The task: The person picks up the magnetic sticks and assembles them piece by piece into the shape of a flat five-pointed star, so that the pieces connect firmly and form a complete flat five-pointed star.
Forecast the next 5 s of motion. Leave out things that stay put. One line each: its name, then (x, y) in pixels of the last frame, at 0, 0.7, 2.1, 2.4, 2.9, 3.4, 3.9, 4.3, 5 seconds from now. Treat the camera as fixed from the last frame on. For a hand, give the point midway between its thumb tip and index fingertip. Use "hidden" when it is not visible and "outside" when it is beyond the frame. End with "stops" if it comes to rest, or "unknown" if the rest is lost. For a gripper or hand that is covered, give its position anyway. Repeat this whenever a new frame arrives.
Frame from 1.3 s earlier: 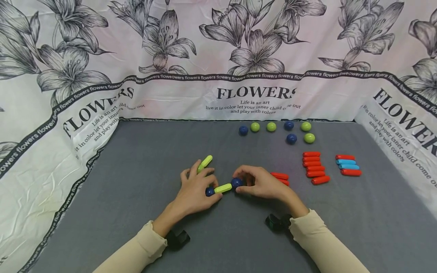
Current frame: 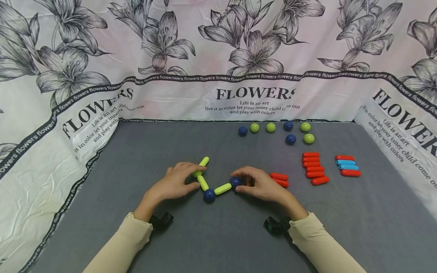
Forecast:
dark blue magnetic ball: (236, 183) (235, 183) (236, 186) (236, 186) (239, 189) stops
red magnetic stick: (279, 177) (279, 177) (247, 179) (246, 178) (245, 181) (243, 183) (242, 176) (242, 175) (240, 178)
right hand: (237, 183) (240, 179) (251, 178) (248, 176) (247, 180) (246, 181) (246, 173) (243, 174) (250, 175)

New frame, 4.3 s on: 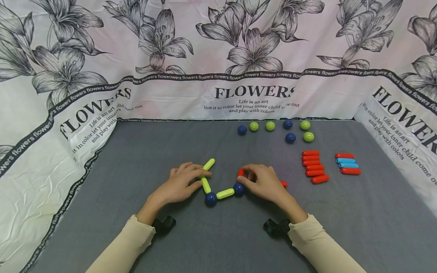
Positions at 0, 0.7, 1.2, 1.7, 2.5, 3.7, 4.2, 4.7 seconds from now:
magnetic frame of lime sticks and balls: (206, 186) (206, 187) (206, 187) (206, 186) (206, 187) (206, 186) (206, 194) (204, 200)
dark blue magnetic ball: (242, 130) (242, 130) (242, 130) (242, 130) (242, 130) (220, 154) (217, 161) (213, 166)
red magnetic stick: (241, 174) (235, 181) stops
right hand: (243, 174) (249, 174) (265, 177) (263, 171) (249, 133) (223, 154) (219, 161) (216, 166)

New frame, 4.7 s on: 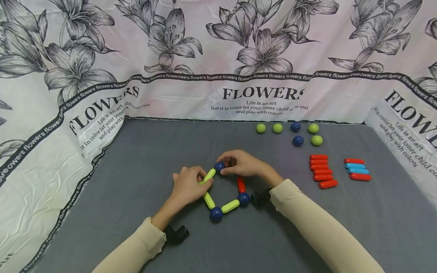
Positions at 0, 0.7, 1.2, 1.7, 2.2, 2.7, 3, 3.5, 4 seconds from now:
dark blue magnetic ball: (298, 141) (298, 141) (298, 141) (298, 141) (298, 141) (296, 142) (295, 142) (290, 146) (258, 160)
right hand: (223, 168) (224, 164) (244, 166) (272, 176) (278, 184) (289, 148) (293, 140) (287, 145) (257, 160)

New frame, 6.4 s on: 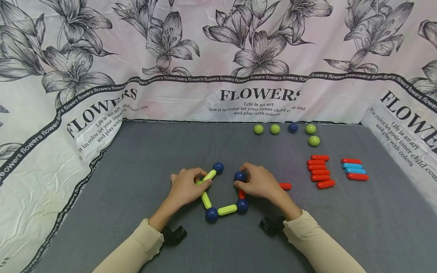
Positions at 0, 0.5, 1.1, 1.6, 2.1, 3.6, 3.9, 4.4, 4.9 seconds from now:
dark blue magnetic ball: (242, 206) (242, 206) (242, 206) (242, 206) (242, 206) (242, 206) (242, 206) (242, 206) (242, 216)
red magnetic stick: (285, 186) (285, 186) (285, 186) (279, 183) (274, 180) (227, 170) (225, 174) (227, 175) (230, 175)
right hand: (241, 178) (241, 179) (235, 180) (261, 175) (275, 183) (230, 170) (229, 174) (231, 177) (233, 179)

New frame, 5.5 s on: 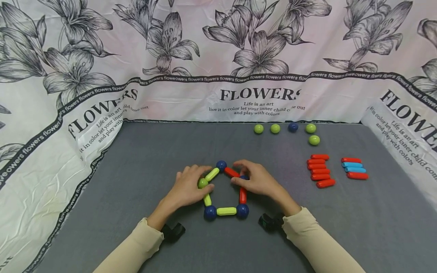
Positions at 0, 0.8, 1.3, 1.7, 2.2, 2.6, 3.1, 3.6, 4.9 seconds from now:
magnetic frame of lime sticks and balls: (208, 200) (207, 198) (209, 197) (210, 198) (211, 199) (211, 199) (211, 198) (209, 196) (211, 184)
dark blue magnetic ball: (242, 211) (241, 210) (243, 208) (243, 208) (244, 207) (244, 207) (243, 208) (242, 208) (243, 200)
dark blue magnetic ball: (221, 165) (223, 164) (223, 163) (223, 162) (223, 162) (224, 161) (224, 161) (225, 161) (226, 155)
red magnetic stick: (243, 196) (243, 195) (243, 194) (244, 193) (244, 193) (244, 193) (244, 192) (243, 192) (244, 186)
red magnetic stick: (232, 173) (234, 172) (234, 172) (234, 170) (233, 170) (234, 170) (234, 170) (234, 169) (235, 163)
right hand: (236, 173) (243, 179) (244, 178) (243, 178) (243, 178) (244, 178) (243, 178) (243, 178) (246, 171)

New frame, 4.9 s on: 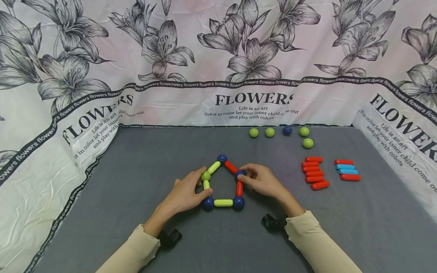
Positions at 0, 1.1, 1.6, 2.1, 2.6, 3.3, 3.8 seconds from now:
right hand: (241, 174) (241, 176) (241, 177) (241, 177) (241, 177) (255, 171) (306, 180)

